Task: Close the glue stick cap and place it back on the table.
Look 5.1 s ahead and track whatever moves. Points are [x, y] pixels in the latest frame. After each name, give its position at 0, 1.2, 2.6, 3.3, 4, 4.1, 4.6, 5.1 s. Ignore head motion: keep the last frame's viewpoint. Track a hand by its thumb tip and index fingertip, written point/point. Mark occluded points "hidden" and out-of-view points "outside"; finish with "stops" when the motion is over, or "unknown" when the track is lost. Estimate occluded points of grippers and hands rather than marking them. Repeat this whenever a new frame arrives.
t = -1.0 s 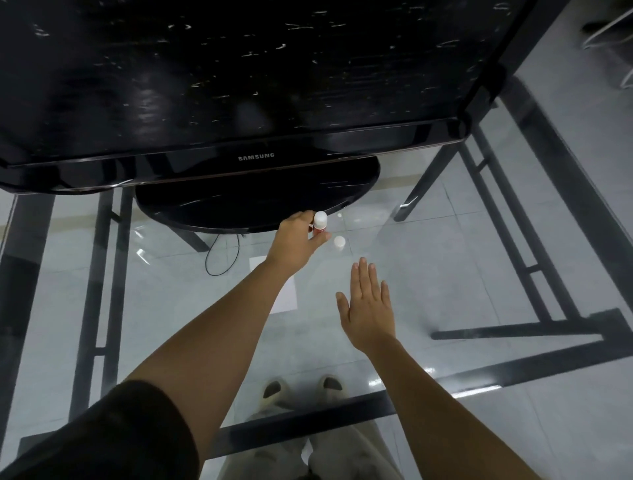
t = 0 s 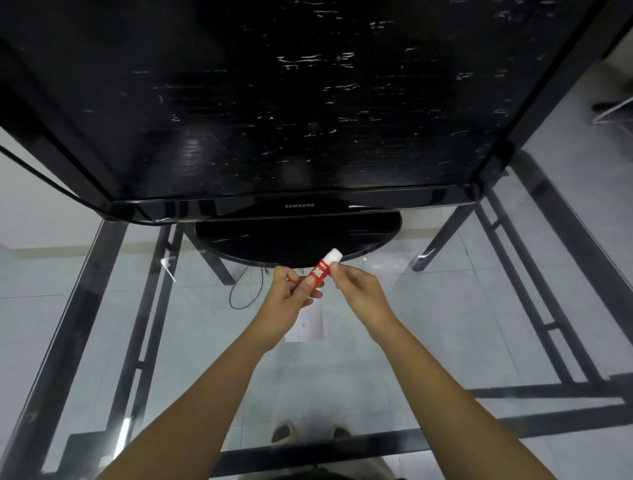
red glue stick: [321, 271] [331, 264] [338, 262] [332, 258] [338, 255] [339, 255] [322, 254] [304, 261]
left hand: [310, 276]/[299, 283] [306, 265]/[320, 292] [318, 262]/[328, 288] [310, 256]/[324, 282] [320, 259]/[331, 281] [320, 260]/[331, 275] [304, 260]/[313, 266] [286, 267]/[296, 273]
right hand: [327, 265]/[322, 272] [341, 253]/[333, 254] [351, 252]/[338, 248] [346, 247]/[334, 243] [350, 243]/[336, 246] [350, 243]/[336, 245] [374, 256]/[375, 246] [363, 284]/[357, 268]

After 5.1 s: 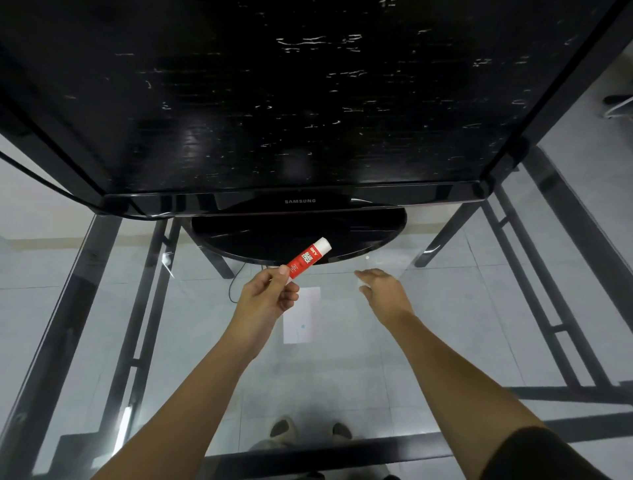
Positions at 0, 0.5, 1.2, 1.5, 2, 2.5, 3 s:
red glue stick: [304, 261] [320, 263] [325, 270] [323, 270] [343, 281] stops
white glue stick cap: [362, 284] [359, 251] [350, 258] [347, 258] [352, 269] [348, 269] [345, 270]
left hand: [284, 267]/[295, 274] [299, 268]/[309, 271] [306, 272]/[314, 272] [307, 274]/[314, 269] [275, 300]/[259, 278] [274, 310]/[261, 285] [274, 311]/[260, 285]
right hand: [366, 283]/[360, 267] [358, 256]/[361, 240] [351, 266]/[353, 245] [341, 268]/[346, 243] [349, 279]/[353, 257] [347, 281]/[349, 261] [345, 282]/[344, 270]

